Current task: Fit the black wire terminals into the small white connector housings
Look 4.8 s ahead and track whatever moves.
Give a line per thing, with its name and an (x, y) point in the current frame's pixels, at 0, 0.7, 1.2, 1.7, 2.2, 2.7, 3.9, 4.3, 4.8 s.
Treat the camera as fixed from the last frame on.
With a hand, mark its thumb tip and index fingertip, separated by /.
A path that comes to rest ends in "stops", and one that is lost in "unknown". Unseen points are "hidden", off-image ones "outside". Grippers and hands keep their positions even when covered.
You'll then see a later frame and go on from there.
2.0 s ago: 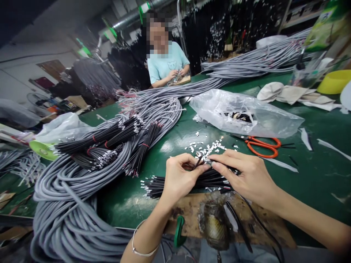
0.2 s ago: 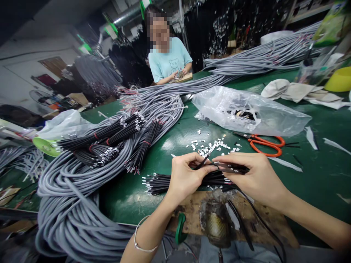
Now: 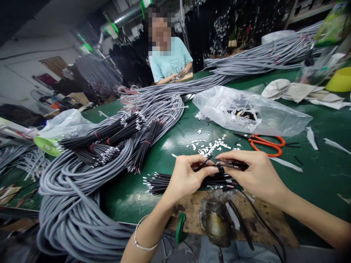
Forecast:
small dark metal snips: (233, 164) (233, 166) (235, 165) (243, 159) (237, 161) (238, 163) (240, 161) (238, 161) (237, 158)
left hand: (219, 168)/(214, 168) (218, 165)/(211, 169) (215, 164)/(221, 165) (216, 160)/(216, 161) (213, 158)/(210, 159) (213, 156)/(212, 161) (217, 156)/(216, 170) (217, 159)/(218, 174) (218, 165)/(221, 169)
right hand: (225, 164)/(215, 161) (224, 166)/(215, 163) (233, 159)/(216, 150) (225, 156)/(220, 153) (222, 158)/(212, 153) (223, 158)/(215, 152) (223, 159)/(216, 156) (227, 158)/(220, 156) (220, 159)/(231, 170)

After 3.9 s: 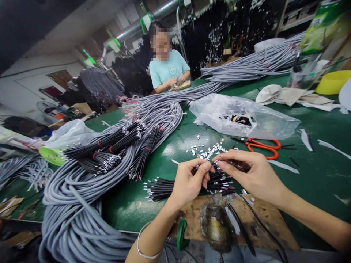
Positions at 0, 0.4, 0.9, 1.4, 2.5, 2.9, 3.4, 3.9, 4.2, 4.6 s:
small dark metal snips: (236, 164) (234, 164) (233, 161) (231, 162) (227, 168) (230, 167) (230, 166) (229, 167) (229, 159) (227, 168)
few short black wires: (197, 169) (199, 172) (201, 174) (202, 170) (196, 166) (195, 166) (197, 171) (211, 177) (192, 164) (194, 168)
left hand: (213, 161)/(214, 174) (214, 164)/(216, 178) (215, 170)/(219, 174) (212, 169)/(216, 171) (211, 167)/(206, 167) (208, 166)/(208, 172) (211, 168)/(213, 177) (221, 177)/(220, 192) (207, 163)/(206, 163) (211, 167)/(207, 167)
right hand: (220, 163)/(213, 161) (224, 162)/(217, 160) (217, 163)/(228, 174) (223, 160)/(228, 169) (216, 164)/(210, 163) (217, 164)/(211, 163) (215, 166)/(212, 162) (228, 163)/(216, 161) (218, 162)/(215, 147) (216, 165)/(210, 159)

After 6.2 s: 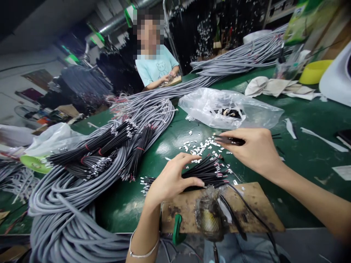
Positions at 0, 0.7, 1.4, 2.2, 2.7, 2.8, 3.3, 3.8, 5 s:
small dark metal snips: (230, 140) (226, 146) (222, 154) (223, 149) (228, 150) (224, 153) (226, 158) (226, 161) (223, 163)
handful of short black wires: hidden hidden hidden hidden (192, 156) (194, 161) (194, 169) (195, 172) (187, 173)
left hand: (206, 180)/(204, 161) (207, 176)/(201, 160) (207, 180)/(204, 160) (210, 176)/(207, 165) (201, 156)/(200, 162) (203, 158)/(201, 166) (201, 167)/(205, 172) (202, 168)/(205, 170) (199, 164)/(196, 172)
right hand: (221, 139)/(218, 136) (222, 146)/(216, 145) (221, 153)/(219, 157) (222, 149)/(219, 150) (213, 147)/(208, 149) (210, 151)/(207, 153) (209, 157)/(206, 158) (214, 161)/(206, 161) (207, 162)/(200, 157)

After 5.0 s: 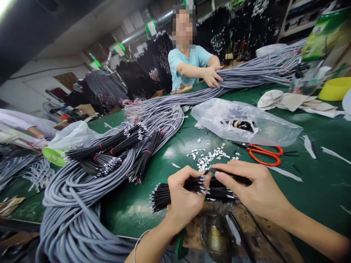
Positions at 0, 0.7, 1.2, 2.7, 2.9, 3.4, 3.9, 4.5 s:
small dark metal snips: (235, 177) (235, 177) (238, 177) (235, 174) (241, 162) (239, 168) (229, 174) (234, 175)
handful of short black wires: (196, 183) (195, 183) (195, 179) (205, 181) (202, 177) (207, 182) (196, 175) (197, 175)
left hand: (209, 176)/(205, 183) (210, 174)/(204, 182) (211, 175)/(209, 185) (222, 184)/(217, 183) (219, 176)/(218, 183) (215, 182)/(220, 183) (211, 172)/(204, 176) (213, 173)/(206, 179)
right hand: (218, 174)/(211, 168) (219, 174)/(211, 169) (220, 172)/(213, 171) (227, 171)/(216, 170) (229, 161)/(221, 157) (224, 165)/(217, 163) (219, 171)/(209, 161) (222, 170)/(211, 167)

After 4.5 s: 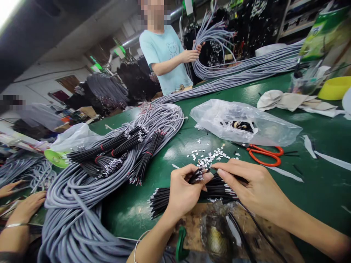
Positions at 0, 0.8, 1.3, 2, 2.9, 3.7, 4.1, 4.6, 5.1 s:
handful of short black wires: (196, 176) (203, 181) (203, 181) (203, 180) (198, 175) (198, 174) (195, 175) (201, 178) (202, 178)
left hand: (212, 174)/(206, 180) (221, 186)/(213, 179) (217, 182)/(212, 179) (218, 182)/(211, 180) (213, 173)/(207, 177) (213, 174)/(207, 177) (214, 173)/(213, 179) (217, 181)/(212, 177) (220, 179)/(216, 185)
right hand: (221, 171)/(210, 167) (222, 174)/(216, 176) (224, 176)/(216, 176) (223, 174)/(217, 177) (217, 170)/(210, 165) (218, 172)/(209, 172) (218, 171)/(213, 169) (221, 173)/(216, 177) (222, 173)/(218, 178)

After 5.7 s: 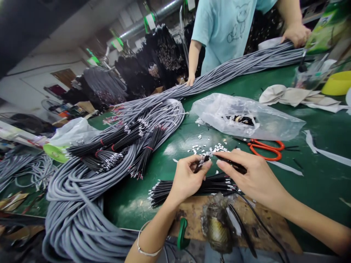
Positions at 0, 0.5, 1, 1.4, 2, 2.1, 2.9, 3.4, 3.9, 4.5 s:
small dark metal snips: (233, 164) (232, 169) (235, 168) (235, 168) (240, 161) (236, 160) (235, 168) (237, 166) stops
handful of short black wires: (199, 164) (198, 168) (197, 166) (203, 170) (200, 164) (197, 164) (198, 168) (197, 169) (200, 172) (201, 172)
left hand: (213, 160)/(207, 170) (214, 165)/(204, 173) (216, 162)/(215, 173) (220, 171)/(215, 171) (218, 163)/(216, 169) (215, 160)/(214, 166) (213, 165)/(209, 169) (215, 165)/(211, 167) (219, 170)/(212, 171) (219, 171)/(209, 174)
right hand: (219, 161)/(214, 153) (218, 165)/(210, 161) (220, 164)/(212, 163) (223, 168)/(215, 166) (223, 159)/(220, 158) (221, 158)/(218, 152) (220, 163)/(211, 160) (219, 165)/(216, 159) (221, 166)/(216, 167) (223, 167)/(218, 168)

